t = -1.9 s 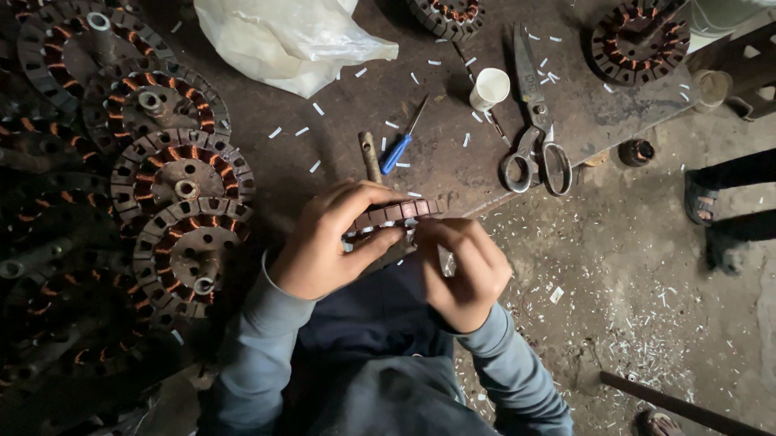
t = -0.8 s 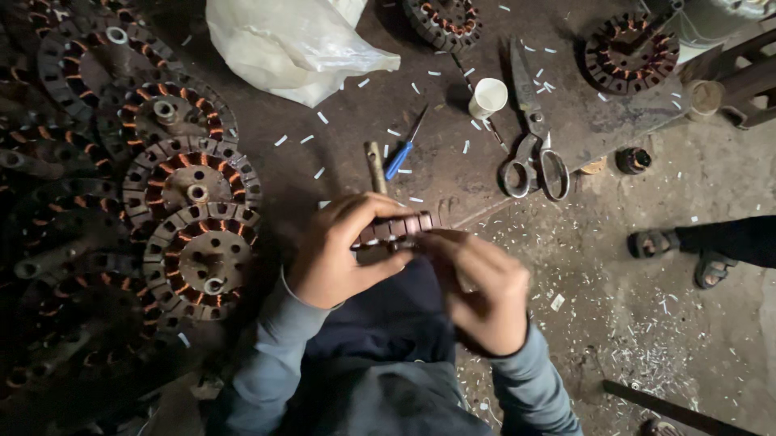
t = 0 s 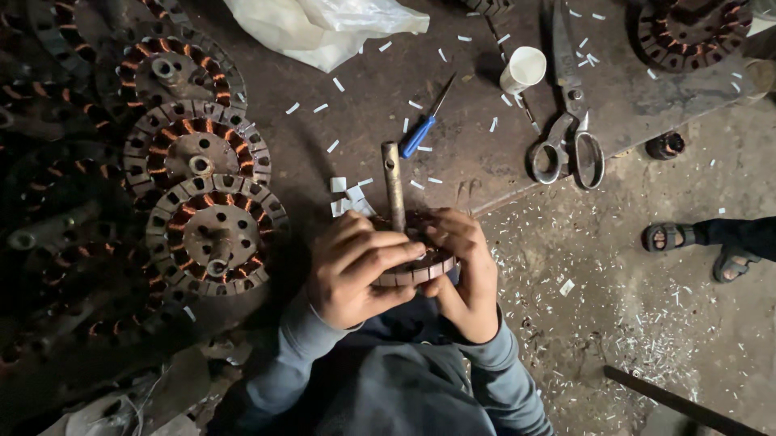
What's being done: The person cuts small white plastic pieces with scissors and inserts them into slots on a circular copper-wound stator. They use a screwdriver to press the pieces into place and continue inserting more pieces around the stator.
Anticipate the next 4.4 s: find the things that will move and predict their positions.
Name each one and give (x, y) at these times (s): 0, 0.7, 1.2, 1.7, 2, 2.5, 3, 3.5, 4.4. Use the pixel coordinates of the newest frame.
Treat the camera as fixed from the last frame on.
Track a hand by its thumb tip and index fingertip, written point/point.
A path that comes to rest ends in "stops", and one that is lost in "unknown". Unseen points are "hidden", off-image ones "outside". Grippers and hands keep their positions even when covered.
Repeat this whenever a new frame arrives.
copper-wound stator with metal shaft: (410, 258) (415, 232) (431, 202) (437, 204) (431, 204) (424, 193) (431, 195) (430, 210) (424, 210)
blue-handled screwdriver: (426, 125) (427, 124) (623, 173) (593, 241) (547, 222) (505, 150) (461, 135) stops
left hand: (418, 285)/(415, 243) (428, 249)/(423, 212) (430, 215)/(435, 183) (432, 220)/(437, 184) (436, 216)/(433, 183) (433, 204)/(423, 167) (439, 199)/(431, 168) (439, 221)/(434, 188) (427, 228)/(428, 190)
right hand: (423, 273)/(437, 233) (443, 162)/(425, 126) (599, 168)/(628, 153) (595, 236)/(620, 213) (552, 216)/(580, 201) (507, 166)/(528, 137) (415, 270)/(414, 250) (376, 263)/(377, 246) (443, 268)/(449, 253)

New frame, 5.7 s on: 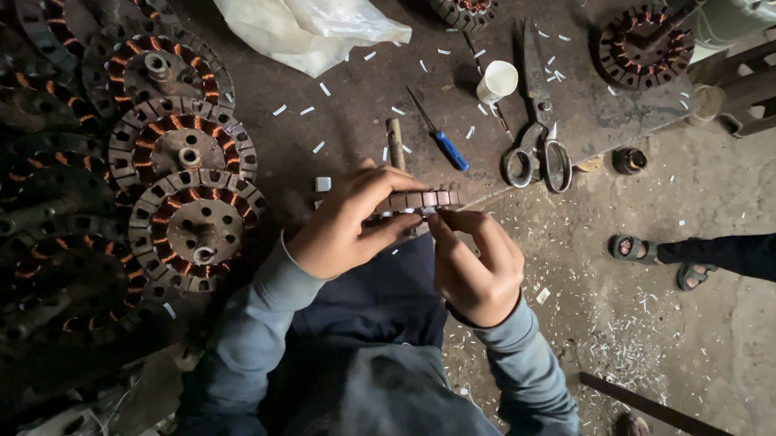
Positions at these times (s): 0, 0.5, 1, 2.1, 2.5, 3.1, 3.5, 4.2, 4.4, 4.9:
copper-wound stator with metal shaft: (412, 202) (412, 203) (397, 244) (400, 190) (391, 202) (388, 205) stops
small white plastic piece: hidden hidden hidden hidden hidden (429, 219) (420, 218) (409, 222) stops
left hand: (414, 221)/(420, 188) (409, 233)/(419, 186) (411, 265)/(402, 229) (406, 187)/(393, 165) (396, 206)/(386, 180) (392, 222)/(395, 189) (390, 221)/(395, 189) (388, 224)/(392, 190) stops
right hand: (444, 233)/(436, 216) (429, 244)/(423, 214) (405, 265)/(430, 219) (337, 275)/(349, 240) (383, 267)/(388, 250) (432, 232)/(444, 220) (435, 230)/(446, 222) (427, 233)/(433, 225) (426, 236)/(429, 224) (415, 247)/(419, 230)

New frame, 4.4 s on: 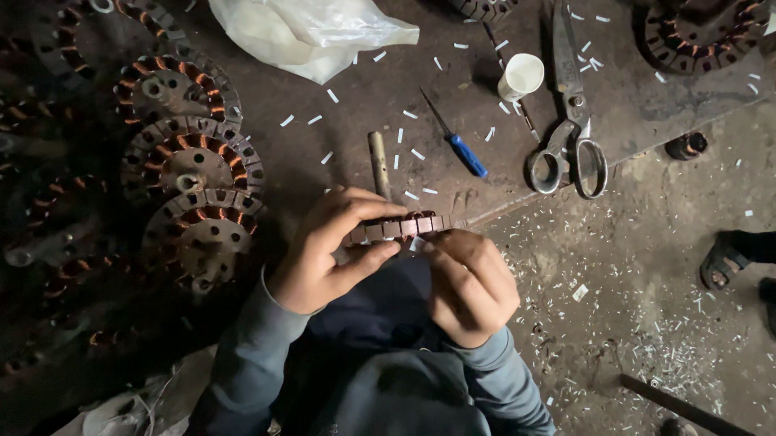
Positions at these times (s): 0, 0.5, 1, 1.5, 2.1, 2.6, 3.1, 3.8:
copper-wound stator with metal shaft: (394, 228) (397, 230) (397, 234) (389, 275) (388, 285) (401, 223) (400, 226) (404, 234)
left hand: (395, 247)/(398, 211) (400, 248)/(402, 212) (393, 269)/(408, 217) (406, 295)/(390, 260) (404, 304)/(396, 270) (407, 235)/(395, 206) (398, 248)/(401, 210) (410, 253)/(409, 209)
right hand: (436, 257)/(437, 247) (424, 268)/(426, 253) (418, 277)/(412, 249) (391, 296)/(420, 247) (399, 301)/(424, 261) (417, 244)/(463, 214) (422, 248)/(426, 235) (477, 176)/(499, 156)

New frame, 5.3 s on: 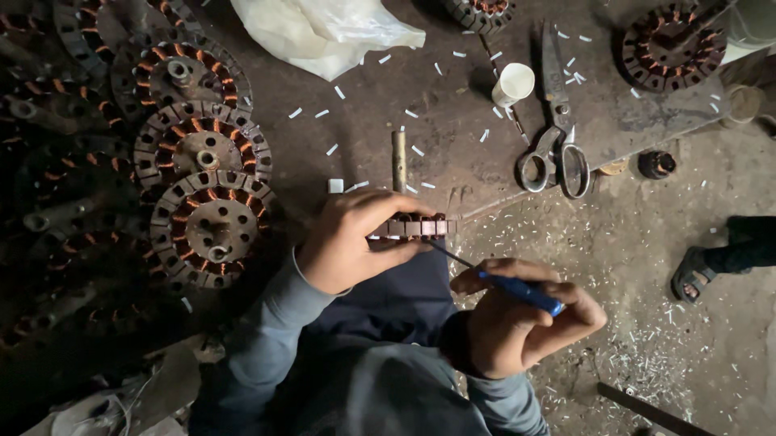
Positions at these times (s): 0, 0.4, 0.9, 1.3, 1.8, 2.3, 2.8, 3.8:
copper-wound stator with metal shaft: (407, 226) (406, 212) (412, 193) (414, 195) (415, 201) (407, 216) (410, 218) (416, 222)
blue-handled screwdriver: (501, 283) (535, 154) (464, 137) stops
left hand: (422, 245)/(423, 211) (423, 224)/(415, 189) (423, 203)/(423, 163) (430, 201)/(427, 168) (433, 211)/(431, 177) (413, 235)/(409, 195) (414, 236)/(418, 201) (422, 238)/(428, 206)
right hand: (549, 313)/(559, 283) (546, 175)/(562, 160) (403, 271)/(404, 256) (364, 287)/(347, 247) (367, 296)/(355, 270) (453, 236)/(459, 233) (451, 240)/(455, 239) (456, 265)/(446, 238)

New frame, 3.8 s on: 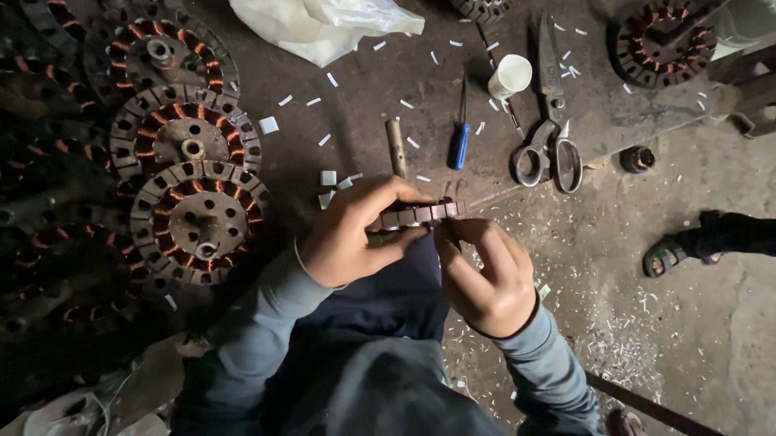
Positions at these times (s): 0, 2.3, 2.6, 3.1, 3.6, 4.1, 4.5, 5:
copper-wound stator with metal shaft: (412, 216) hidden (392, 243) (386, 267) (386, 237) (392, 220) (393, 210) (394, 207)
blue-handled screwdriver: (462, 130) (462, 130) (462, 130) (462, 130) (462, 130) (467, 158) (590, 258) (496, 228)
white paper cup: (510, 76) (510, 76) (510, 76) (510, 76) (510, 76) (526, 75) stops
right hand: (451, 260)/(443, 232) (433, 209)/(433, 185) (386, 257)/(393, 230) (384, 295)/(410, 247) (480, 192)/(468, 167) (479, 171)/(475, 147) (636, 281)/(670, 238) (500, 241)/(541, 219)

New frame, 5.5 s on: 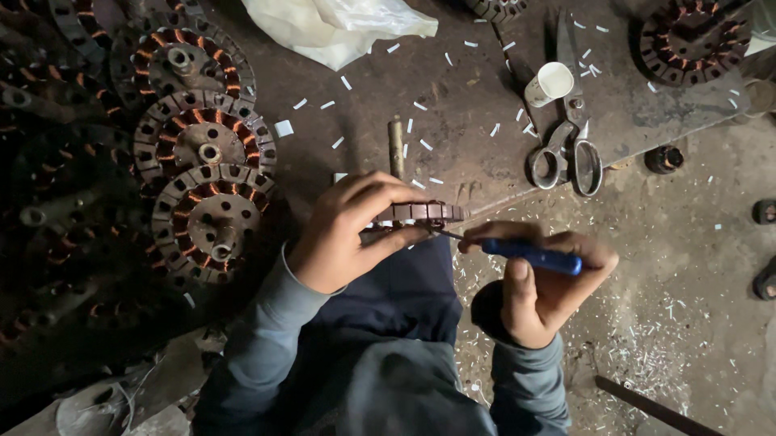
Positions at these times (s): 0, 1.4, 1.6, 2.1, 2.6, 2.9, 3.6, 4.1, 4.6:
copper-wound stator with metal shaft: (413, 214) (414, 218) (418, 219) (425, 225) (430, 227) (433, 228) (431, 223) (427, 219) (414, 217)
blue-handled screwdriver: (512, 249) (498, 305) (498, 308) (490, 325) (475, 331) (493, 328) (510, 338) (479, 324) (483, 323)
left hand: (419, 233)/(420, 195) (428, 233)/(425, 195) (431, 234)/(429, 196) (436, 238)/(436, 198) (440, 239)/(441, 202) (446, 239)/(443, 203) (442, 234)/(442, 200) (443, 232)/(431, 201) (429, 228)/(410, 202)
right hand: (514, 255)/(553, 245) (485, 301)/(543, 294) (483, 309)/(521, 294) (470, 290)/(512, 315) (464, 297)/(496, 330) (485, 287)/(536, 316) (485, 298)/(530, 315) (463, 285)/(508, 301) (467, 275)/(478, 270)

